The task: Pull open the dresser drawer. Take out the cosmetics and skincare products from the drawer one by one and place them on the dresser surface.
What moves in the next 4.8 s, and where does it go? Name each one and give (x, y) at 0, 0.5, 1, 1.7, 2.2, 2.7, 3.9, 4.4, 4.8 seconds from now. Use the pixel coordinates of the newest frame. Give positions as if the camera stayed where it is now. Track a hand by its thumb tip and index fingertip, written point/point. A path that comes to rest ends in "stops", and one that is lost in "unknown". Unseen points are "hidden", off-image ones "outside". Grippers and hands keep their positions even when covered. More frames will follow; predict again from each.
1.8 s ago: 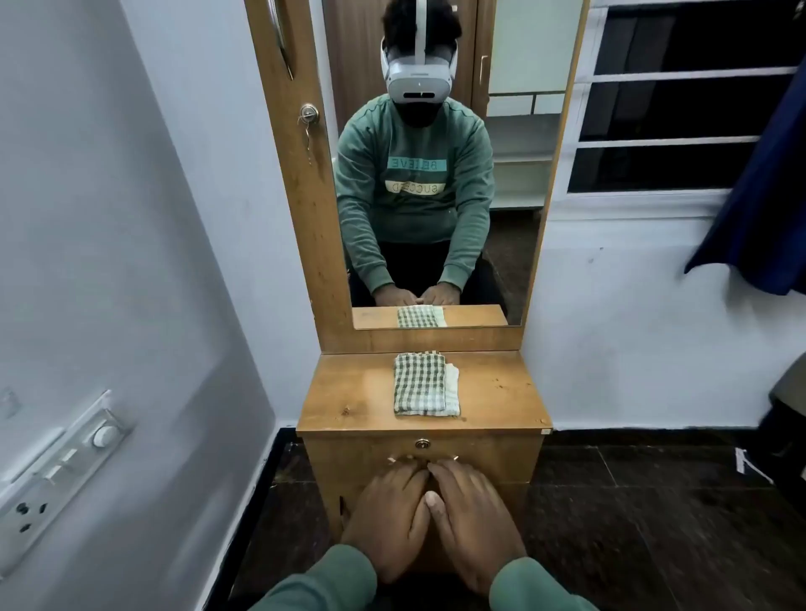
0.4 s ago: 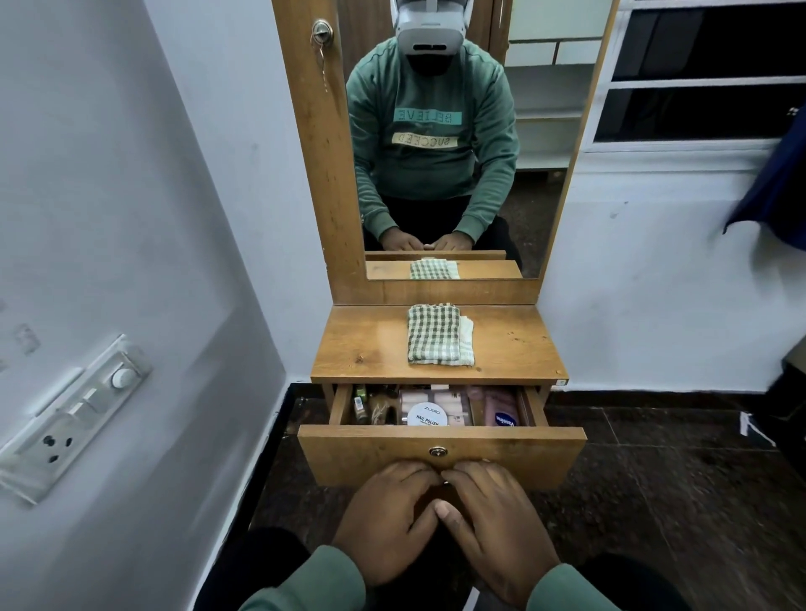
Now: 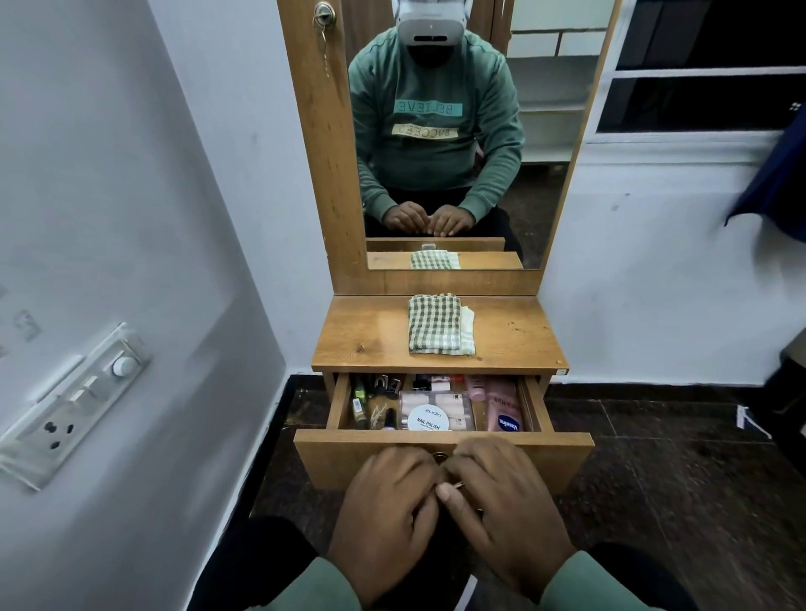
wooden dresser drawer: (441, 436) (440, 435) (443, 452) (444, 470) (446, 486) stops
green nail polish with black cap: (359, 391) (359, 391) (359, 391) (359, 391) (359, 391) (359, 391) (359, 391) (359, 391) (344, 424)
left hand: (437, 492)/(443, 484) (418, 448)/(430, 434) (418, 481)/(429, 467) (422, 537)/(433, 515) (418, 565)/(437, 543) (417, 578)/(439, 556) (412, 601)/(440, 565) (416, 572)/(431, 562) (344, 471)/(340, 432)
right hand: (446, 484)/(448, 472) (453, 444)/(453, 443) (454, 477)/(451, 473) (457, 538)/(455, 524) (458, 570)/(458, 548) (460, 582)/(461, 561) (458, 592)/(455, 571) (445, 562)/(446, 545) (364, 468)/(357, 446)

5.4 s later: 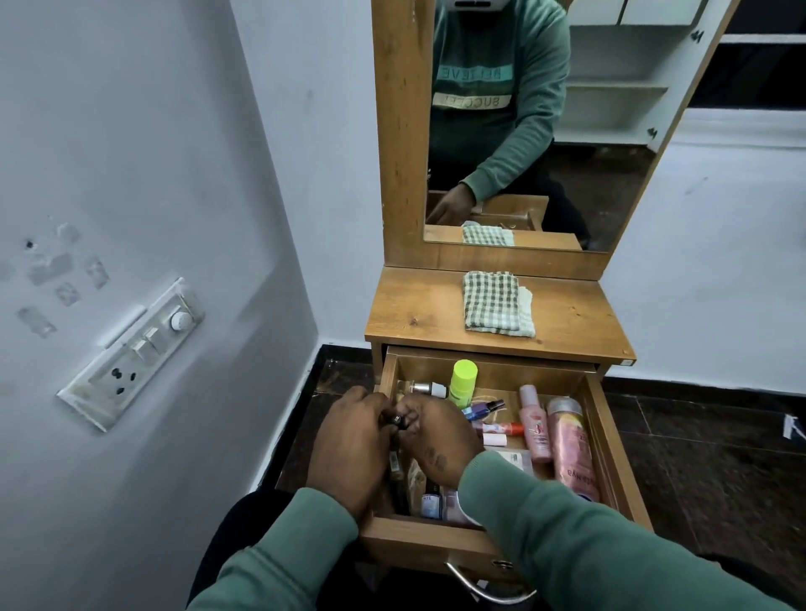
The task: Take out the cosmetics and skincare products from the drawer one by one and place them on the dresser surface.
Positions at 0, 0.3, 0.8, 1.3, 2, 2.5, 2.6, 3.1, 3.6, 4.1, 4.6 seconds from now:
green nail polish with black cap: (397, 422) (408, 396) (412, 279) (403, 262) stops
yellow nail polish with black cap: (406, 406) (406, 406) (406, 406) (406, 406) (406, 406) (406, 404) (406, 403) (406, 401) (421, 369) (414, 285) (406, 272)
left hand: (387, 422)/(396, 410) (393, 397)/(409, 390) (396, 293)/(401, 275) (391, 268)/(394, 258) (415, 342)/(422, 329) (385, 416)/(404, 407) (384, 418)/(404, 409) (386, 414)/(409, 398) (418, 377)/(422, 360) (412, 298)/(412, 281) (396, 284)/(394, 274)
right hand: (398, 432)/(393, 427) (408, 405)/(405, 399) (407, 266)/(424, 265) (398, 248)/(411, 247) (422, 331)/(416, 323) (406, 420)/(399, 406) (405, 416)/(398, 403) (409, 411)/(413, 408) (434, 354)/(434, 363) (421, 299)/(424, 284) (411, 287)/(419, 278)

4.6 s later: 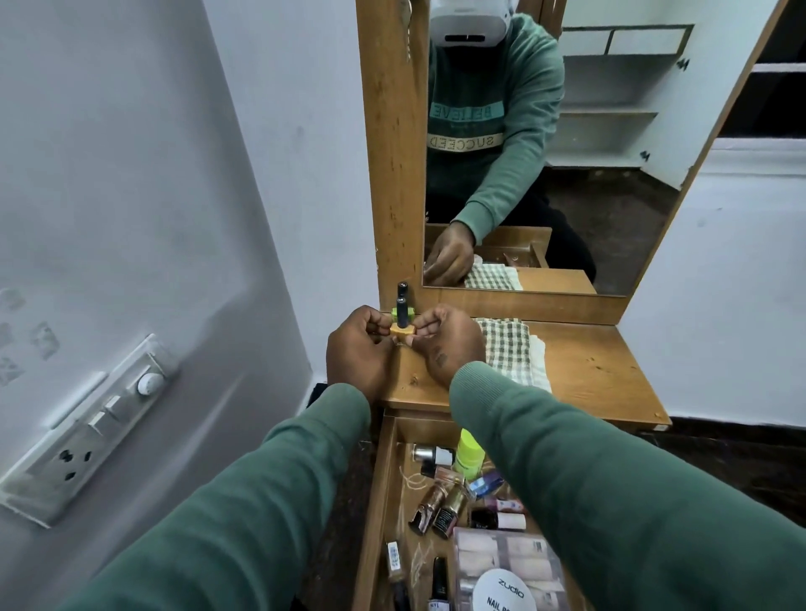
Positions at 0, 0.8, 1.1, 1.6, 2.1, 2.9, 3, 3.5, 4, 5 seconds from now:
beige nail polish with black cap: (395, 569) (395, 569) (395, 569) hidden hidden (398, 399) (399, 375) (396, 339) (396, 324) (395, 324)
left hand: (392, 338)/(390, 328) (383, 331)/(378, 308) (392, 360)/(393, 334) (403, 563)/(411, 512) (392, 575)/(410, 496) (399, 413)/(397, 372) (396, 390)/(393, 347) (386, 354)/(383, 321) (381, 342)/(379, 324) (426, 491)/(438, 496)
right hand: (409, 340)/(418, 329) (399, 333)/(411, 319) (412, 364)/(411, 360) (408, 571)/(417, 564) (394, 558)/(399, 510) (406, 420)/(412, 414) (407, 395)/(416, 400) (396, 356)/(407, 357) (394, 343)/(413, 343) (443, 471)/(438, 474)

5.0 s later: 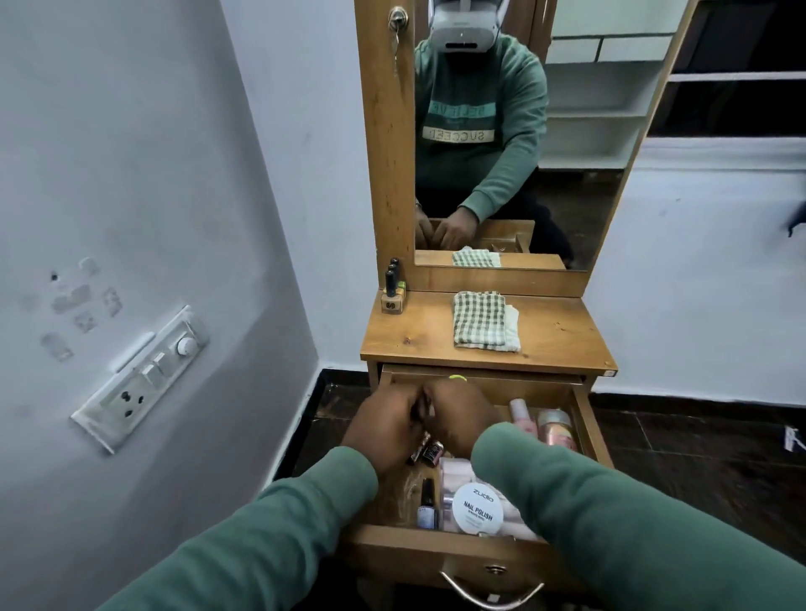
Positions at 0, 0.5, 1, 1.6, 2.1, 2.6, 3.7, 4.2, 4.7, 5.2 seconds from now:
copper nail polish with metallic cap: (416, 451) (418, 412) (421, 370) (419, 308) (414, 283) stops
dark nail polish with gold cap: (433, 452) (433, 452) (433, 452) (433, 452) (433, 452) (433, 452) hidden (436, 408) (420, 319) (417, 298)
left hand: (416, 423)/(425, 421) (429, 440)/(427, 421) (416, 379)/(423, 367) (416, 328)/(410, 300) (419, 322)/(412, 287) (415, 336)/(421, 304) (436, 435)/(444, 434) (435, 424)/(444, 417) (416, 331)/(414, 312) (415, 319)/(415, 302)
right hand: (431, 408)/(427, 412) (450, 435)/(436, 434) (430, 391)/(426, 389) (420, 315)/(427, 310) (419, 295)/(422, 295) (432, 305)/(426, 300) (459, 440)/(453, 449) (444, 416)/(445, 417) (422, 330)/(424, 329) (424, 305)/(420, 307)

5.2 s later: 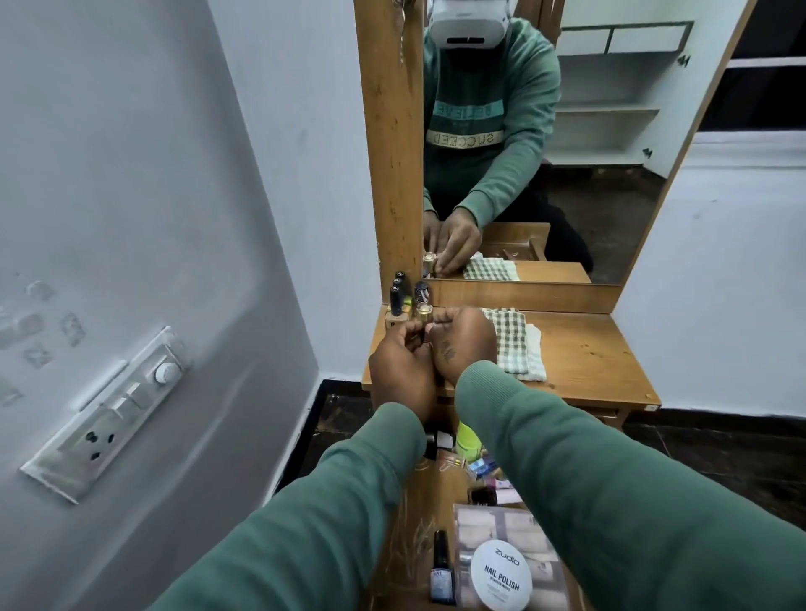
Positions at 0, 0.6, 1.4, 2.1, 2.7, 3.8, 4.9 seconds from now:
pale blue nail polish with black cap: (441, 573) (441, 573) (441, 573) (441, 573) (441, 550) (421, 328) (417, 320)
left hand: (422, 344)/(423, 324) (413, 335)/(415, 315) (424, 364)/(428, 339) (453, 532)/(452, 513) (436, 523)/(440, 520) (421, 353)/(420, 326) (433, 396)/(442, 362)
right hand: (432, 326)/(427, 328) (432, 315)/(427, 309) (443, 345)/(436, 335) (457, 507)/(459, 519) (447, 493)/(450, 512) (431, 341)/(431, 333) (444, 379)/(431, 372)

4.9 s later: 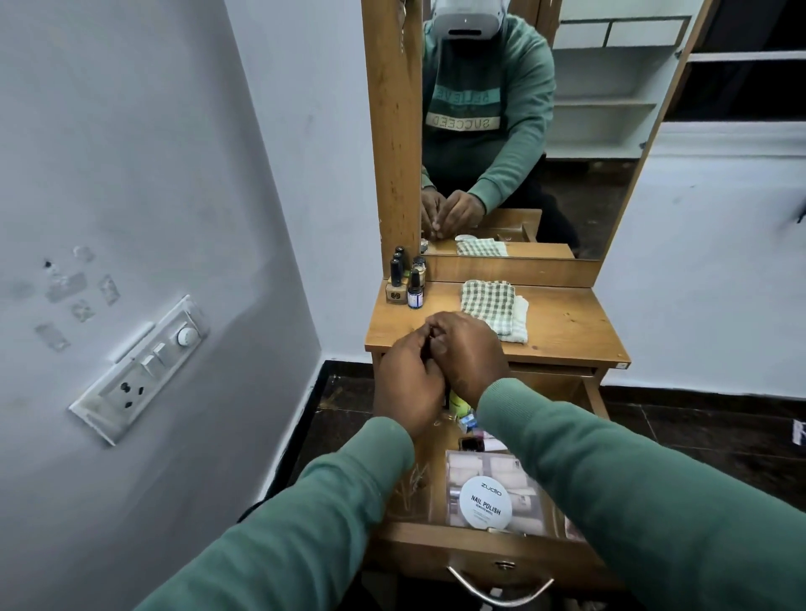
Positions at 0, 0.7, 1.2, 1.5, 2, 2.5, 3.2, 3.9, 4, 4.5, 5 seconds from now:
silver nail polish with white-labelled cap: hidden hidden hidden hidden (430, 389) (415, 311) (406, 297) (394, 290) stops
left hand: (429, 353)/(438, 323) (440, 406)/(447, 396) (434, 410)/(437, 401) (432, 420)/(436, 413) (432, 396)/(429, 381) (415, 321)/(406, 299) (402, 310)/(397, 300) (391, 306)/(388, 299) (390, 308)/(385, 299) (420, 362)/(424, 356) (436, 422)/(441, 422)
right hand: (440, 339)/(428, 333) (461, 419)/(457, 423) (461, 417)/(456, 418) (451, 419)/(447, 423) (435, 396)/(444, 383) (421, 322)/(422, 310) (417, 316)/(412, 303) (409, 320)/(402, 299) (411, 320)/(404, 299) (438, 362)/(419, 366) (478, 417)/(460, 426)

